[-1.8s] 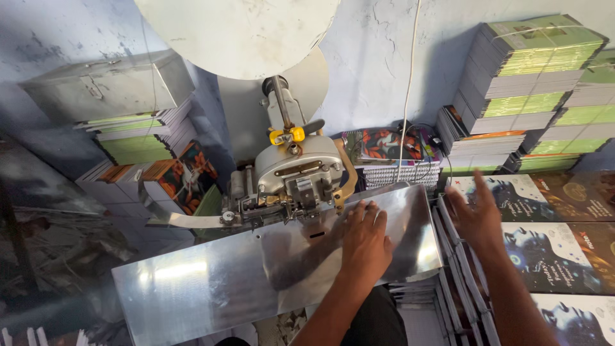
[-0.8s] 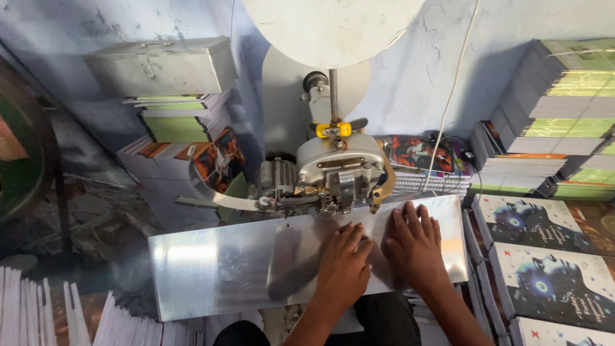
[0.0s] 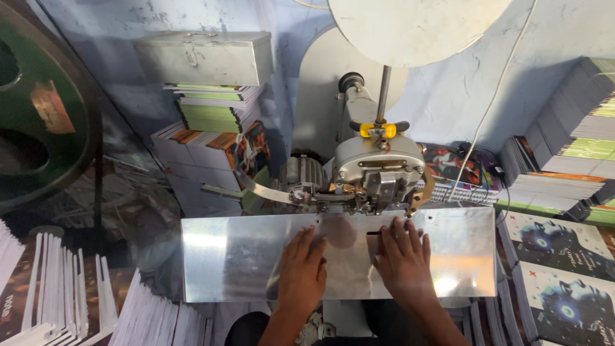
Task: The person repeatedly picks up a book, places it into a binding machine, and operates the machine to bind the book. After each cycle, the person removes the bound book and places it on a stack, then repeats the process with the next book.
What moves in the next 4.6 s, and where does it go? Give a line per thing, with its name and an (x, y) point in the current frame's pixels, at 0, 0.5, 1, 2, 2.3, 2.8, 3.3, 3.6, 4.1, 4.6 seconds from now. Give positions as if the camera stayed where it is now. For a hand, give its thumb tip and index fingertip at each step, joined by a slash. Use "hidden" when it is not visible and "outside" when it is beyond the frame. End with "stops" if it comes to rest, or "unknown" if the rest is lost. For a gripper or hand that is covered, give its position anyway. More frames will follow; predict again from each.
left hand: (322, 264)/(322, 240) (287, 268)/(280, 238) (276, 269)/(267, 238) (211, 288)/(192, 255) (130, 322)/(99, 293) outside outside outside outside outside
right hand: (379, 258)/(387, 228) (322, 267)/(317, 243) (293, 259)/(287, 237) (256, 248)/(258, 216) (256, 249)/(259, 216) (252, 252)/(256, 218) (252, 252)/(254, 217) (255, 247)/(259, 214) (201, 276)/(200, 244) outside/(109, 345)

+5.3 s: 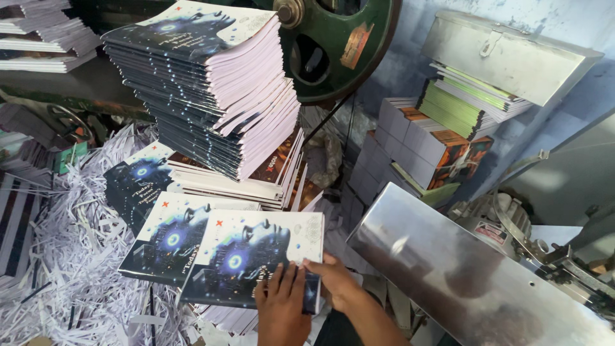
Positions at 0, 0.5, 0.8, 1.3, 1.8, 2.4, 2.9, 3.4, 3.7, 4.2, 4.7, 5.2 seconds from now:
notebook with blue face cover: (254, 259) (329, 249) (367, 254) (393, 250) (410, 251) (422, 254) (413, 246) (397, 247) (386, 226) (383, 215) (401, 212) (417, 231)
left hand: (302, 306)/(301, 265) (341, 259)/(334, 226) (346, 215)/(341, 182) (370, 210)/(375, 185) (387, 210)/(393, 194) (356, 200)/(345, 193) (338, 234)/(344, 222) (329, 243)/(332, 229) (318, 235)/(320, 221) (305, 209)/(310, 200) (322, 192)/(327, 176) (371, 178)/(371, 172)
right hand: (306, 261)/(303, 255) (373, 255)/(366, 242) (410, 263)/(401, 248) (442, 262)/(434, 247) (462, 266)/(454, 250) (475, 273)/(465, 257) (469, 266)/(461, 250) (457, 262)/(458, 240) (458, 281)/(453, 245) (443, 283)/(433, 268) (446, 262)/(439, 246) (469, 253)/(463, 247)

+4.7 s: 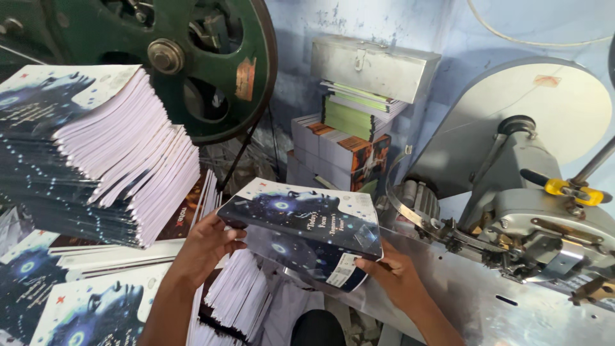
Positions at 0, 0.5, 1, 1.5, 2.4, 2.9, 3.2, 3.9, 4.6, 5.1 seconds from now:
notebook with blue face cover: (304, 233) (331, 243) (342, 251) (357, 262) (407, 286) (443, 299) (458, 300) (464, 301) (472, 304) (503, 315)
left hand: (234, 232)/(238, 214) (285, 201)/(286, 195) (303, 206)/(301, 208) (318, 216)/(306, 217) (367, 233)/(352, 238) (397, 245)/(385, 250) (410, 250)/(400, 251) (416, 251)/(404, 253) (421, 256)/(416, 245) (449, 267)/(444, 255)
right hand: (360, 263)/(353, 250) (386, 245)/(382, 240) (403, 238)/(396, 251) (411, 251)/(417, 268) (476, 272)/(481, 291) (518, 287)/(521, 305) (529, 295)/(549, 308) (536, 299)/(553, 272) (543, 296)/(554, 269) (533, 299)/(550, 271)

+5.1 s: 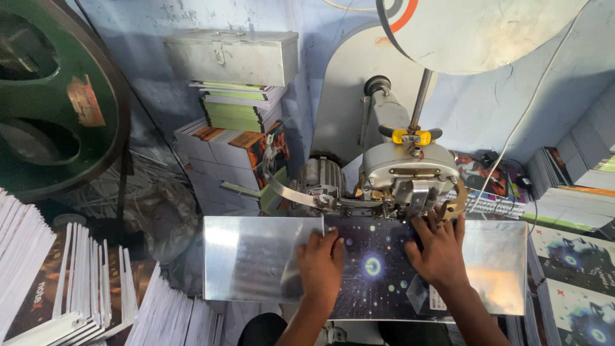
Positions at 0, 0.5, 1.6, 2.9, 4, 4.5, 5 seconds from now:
notebook with blue face cover: (390, 267) (403, 266) (423, 269) (447, 268) (452, 268) (474, 263) (524, 256)
left hand: (340, 241)/(334, 231) (353, 239)/(347, 230) (370, 245)/(367, 233) (393, 252)/(390, 232) (394, 254)/(392, 232) (405, 272)/(401, 241) (446, 291)/(443, 264)
right hand: (409, 243)/(415, 215) (419, 238)/(427, 212) (408, 239)/(412, 216) (422, 231)/(430, 215) (443, 248)/(440, 229) (474, 240)/(459, 207) (532, 232)/(532, 219)

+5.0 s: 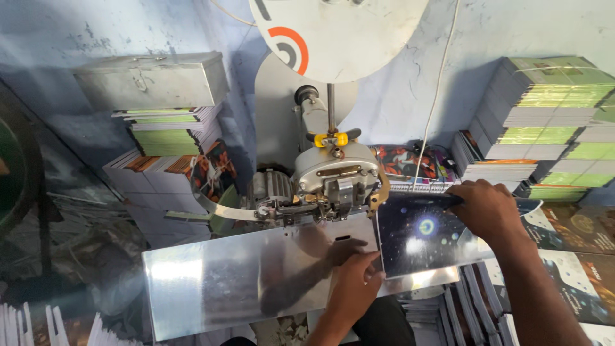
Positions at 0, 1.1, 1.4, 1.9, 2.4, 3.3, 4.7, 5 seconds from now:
notebook with blue face cover: (444, 231) (452, 223) (451, 219) (450, 217) (448, 223) (448, 230) (489, 217) (468, 228)
left hand: (383, 276)/(379, 251) (441, 234)/(441, 228) (420, 224)/(430, 234) (402, 216)/(410, 229) (399, 217)/(406, 232) (402, 219)/(408, 234) (407, 223)/(410, 230) (408, 223)/(410, 230)
right hand: (450, 208)/(449, 196) (449, 229)/(451, 208) (427, 238)/(431, 211) (411, 248)/(418, 222) (461, 255)/(471, 244) (470, 276)/(466, 268) (505, 254)/(506, 247) (482, 252)/(483, 252)

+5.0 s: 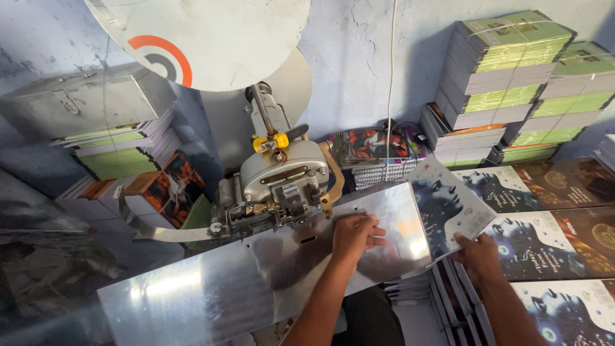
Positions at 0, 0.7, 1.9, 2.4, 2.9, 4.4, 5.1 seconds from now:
left hand: (373, 218)/(378, 224) (373, 220)/(379, 226) (365, 229)/(361, 229) (305, 254)/(298, 241) (250, 270)/(232, 253) outside outside
right hand: (459, 236)/(460, 234) (460, 226)/(469, 233) (366, 213)/(374, 192) (365, 214)/(373, 192) (340, 234)/(352, 207) (196, 287)/(187, 256) (196, 285)/(195, 253)

